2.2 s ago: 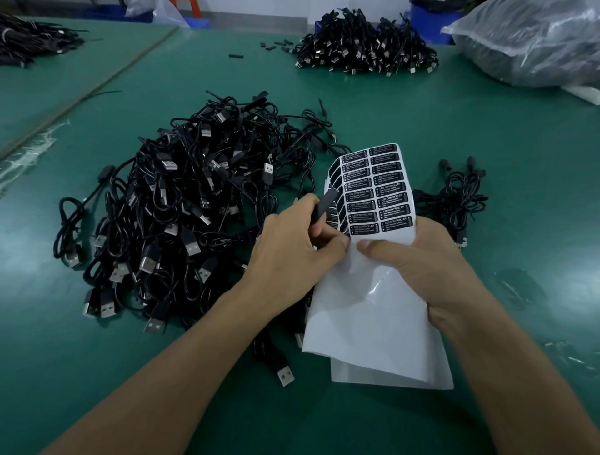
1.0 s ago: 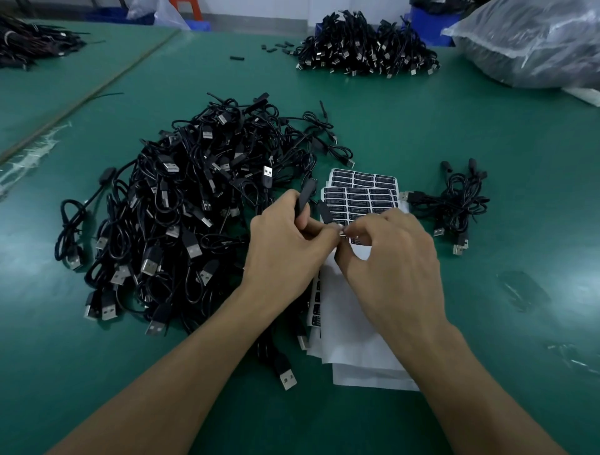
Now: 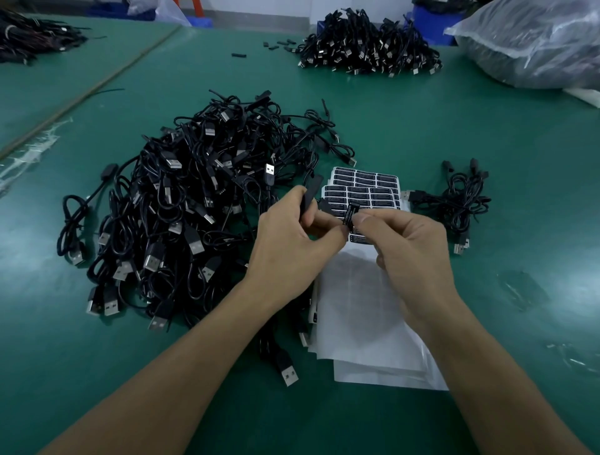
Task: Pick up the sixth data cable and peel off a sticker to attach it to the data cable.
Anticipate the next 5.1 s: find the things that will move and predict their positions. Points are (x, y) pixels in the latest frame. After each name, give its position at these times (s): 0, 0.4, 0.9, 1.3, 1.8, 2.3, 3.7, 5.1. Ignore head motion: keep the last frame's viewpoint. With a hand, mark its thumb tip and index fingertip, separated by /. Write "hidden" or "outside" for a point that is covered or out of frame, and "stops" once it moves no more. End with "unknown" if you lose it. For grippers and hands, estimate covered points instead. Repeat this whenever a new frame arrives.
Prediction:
black USB data cable: (310, 191) (309, 189) (312, 191) (332, 193) (352, 218) stops
small black sticker: (351, 216) (351, 216) (356, 216) (367, 198) (360, 203) (357, 206) (353, 208) (352, 212)
left hand: (341, 229)/(307, 223) (338, 230)/(306, 222) (345, 228)/(310, 225) (326, 204)/(338, 227) (350, 231)/(356, 215) (346, 229)/(355, 211) (348, 228)/(352, 219) (339, 232)/(350, 225)
right hand: (356, 217)/(352, 219) (357, 213)/(354, 222) (356, 219)/(357, 224) (364, 206)/(365, 207) (359, 209)/(359, 208) (359, 210)/(357, 214) (355, 211)/(353, 213) (351, 216)/(352, 219)

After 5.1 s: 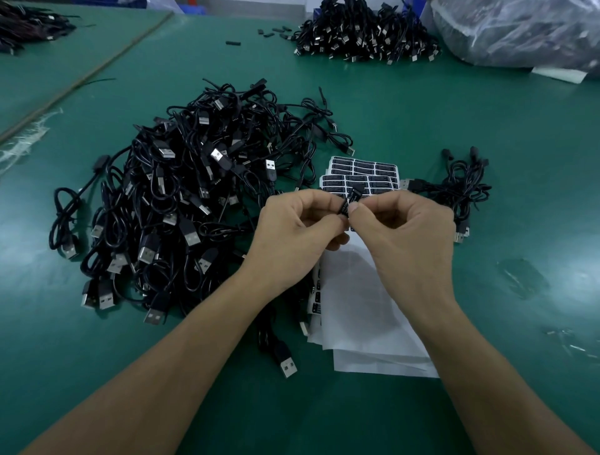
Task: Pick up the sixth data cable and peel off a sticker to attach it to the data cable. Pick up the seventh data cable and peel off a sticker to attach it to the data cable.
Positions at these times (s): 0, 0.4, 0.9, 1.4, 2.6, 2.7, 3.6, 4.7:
black USB data cable: (347, 207) (345, 203) (352, 215) (336, 170) (286, 197) (286, 197) (471, 158) (463, 178)
small black sticker: (351, 200) (349, 197) (353, 211) (334, 167) (254, 155) (250, 156) hidden hidden
left hand: (338, 221)/(349, 213) (339, 216)/(349, 214) (351, 223)/(349, 220) (332, 170)/(330, 160) (239, 125)/(257, 147) (228, 131)/(255, 154) (285, 205)/(293, 190) (339, 181)/(337, 178)
right hand: (350, 204)/(351, 207) (347, 198)/(368, 202) (354, 194)/(356, 195) (328, 215)/(333, 180) (298, 238)/(294, 257) (302, 244)/(304, 257) (457, 145)/(469, 133) (335, 210)/(329, 186)

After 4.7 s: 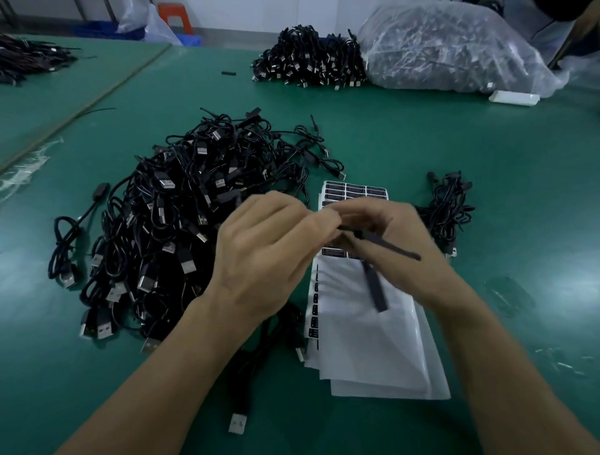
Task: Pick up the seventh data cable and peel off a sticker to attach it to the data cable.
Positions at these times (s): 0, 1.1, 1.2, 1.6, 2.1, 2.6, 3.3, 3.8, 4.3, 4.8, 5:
white sheet of black stickers: (359, 298) (358, 284) (358, 285) (363, 287) (354, 292) (357, 293) (356, 296) (355, 302) (345, 311) stops
black USB data cable: (375, 240) (329, 190) (344, 192) (343, 210) (344, 215) (336, 208) (337, 214) (339, 215) (300, 184) stops
small black sticker: hidden (368, 233) (365, 234) (368, 242) (359, 244) (363, 239) (362, 238) (359, 243) (338, 228) stops
left hand: (331, 213)/(330, 210) (293, 194)/(303, 183) (318, 200)/(332, 186) (349, 222)/(337, 223) (372, 253)/(335, 234) (364, 246)/(321, 234) (364, 243)/(326, 235) (356, 239)/(338, 238) (324, 217)/(297, 219) (336, 223)/(303, 223) (333, 227)/(300, 224)
right hand: (329, 236)/(322, 214) (360, 240)/(385, 262) (353, 236)/(374, 258) (374, 241)/(373, 252) (367, 240)/(362, 248) (367, 239)/(363, 251) (365, 240)/(365, 256) (361, 243)/(356, 256) (371, 244)/(385, 244) (336, 236)/(344, 236) (336, 236)/(349, 229)

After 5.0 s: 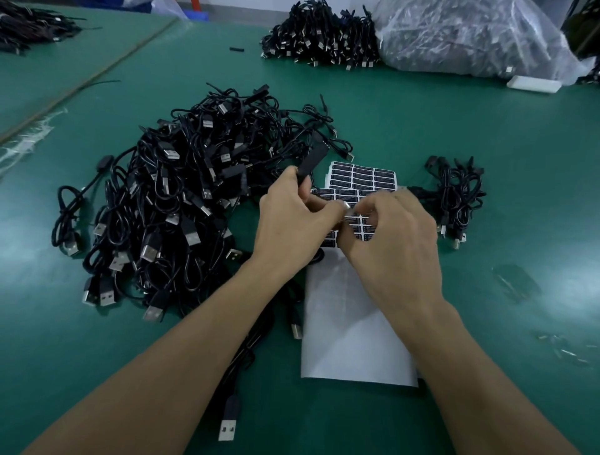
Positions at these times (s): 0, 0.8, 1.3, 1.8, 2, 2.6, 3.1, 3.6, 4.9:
black USB data cable: (312, 160) (323, 164) (323, 166) (336, 174) (335, 173) (363, 185) (367, 199) (358, 197) (357, 205)
small black sticker: (348, 210) (354, 196) (354, 198) (363, 210) (367, 206) (399, 139) (407, 154) (386, 179) (361, 197)
left hand: (340, 206)/(306, 201) (350, 211)/(319, 200) (346, 210)/(316, 198) (354, 223)/(321, 208) (353, 192)/(331, 206) (340, 184)/(339, 223) (352, 211)/(355, 217) (345, 206)/(349, 209) (356, 222)/(363, 202)
right hand: (343, 215)/(357, 209) (359, 202)/(356, 201) (367, 194)/(365, 190) (362, 207)/(362, 212) (366, 207)/(365, 209) (364, 194)/(396, 145) (365, 201)/(407, 156) (383, 189)/(380, 191) (364, 198)/(362, 199)

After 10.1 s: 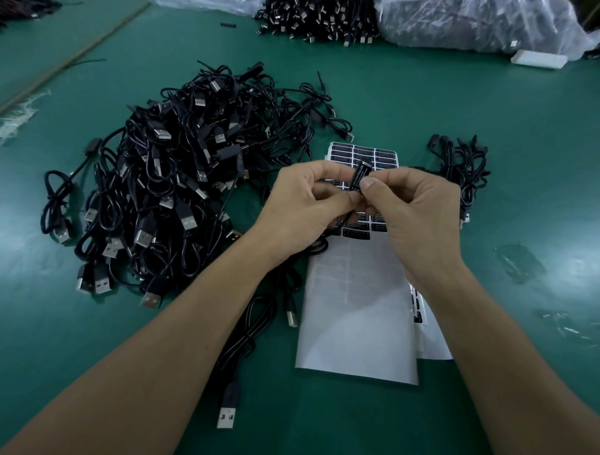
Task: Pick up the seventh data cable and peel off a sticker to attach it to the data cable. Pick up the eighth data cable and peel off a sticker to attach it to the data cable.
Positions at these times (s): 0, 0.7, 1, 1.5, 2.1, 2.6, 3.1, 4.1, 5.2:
black USB data cable: (356, 184) (354, 183) (354, 183) (354, 183) (355, 181) (359, 190) (330, 142) (385, 210) (393, 210)
small black sticker: (360, 175) (359, 176) (359, 176) (358, 175) (359, 173) (360, 188) (332, 130) (455, 132) hidden
left hand: (358, 199)/(359, 183) (350, 199)/(356, 185) (348, 199)/(354, 185) (350, 198)/(356, 185) (352, 198)/(354, 184) (355, 202)/(360, 192) (335, 146)/(335, 159) (259, 126)/(275, 143) (365, 224)/(367, 215)
right hand: (363, 179)/(361, 180) (358, 182)/(360, 181) (357, 184)/(360, 182) (358, 182)/(359, 180) (357, 184)/(388, 178) (365, 166)/(359, 182) (312, 210)/(311, 199) (488, 120)/(464, 122) (423, 175)/(441, 221)

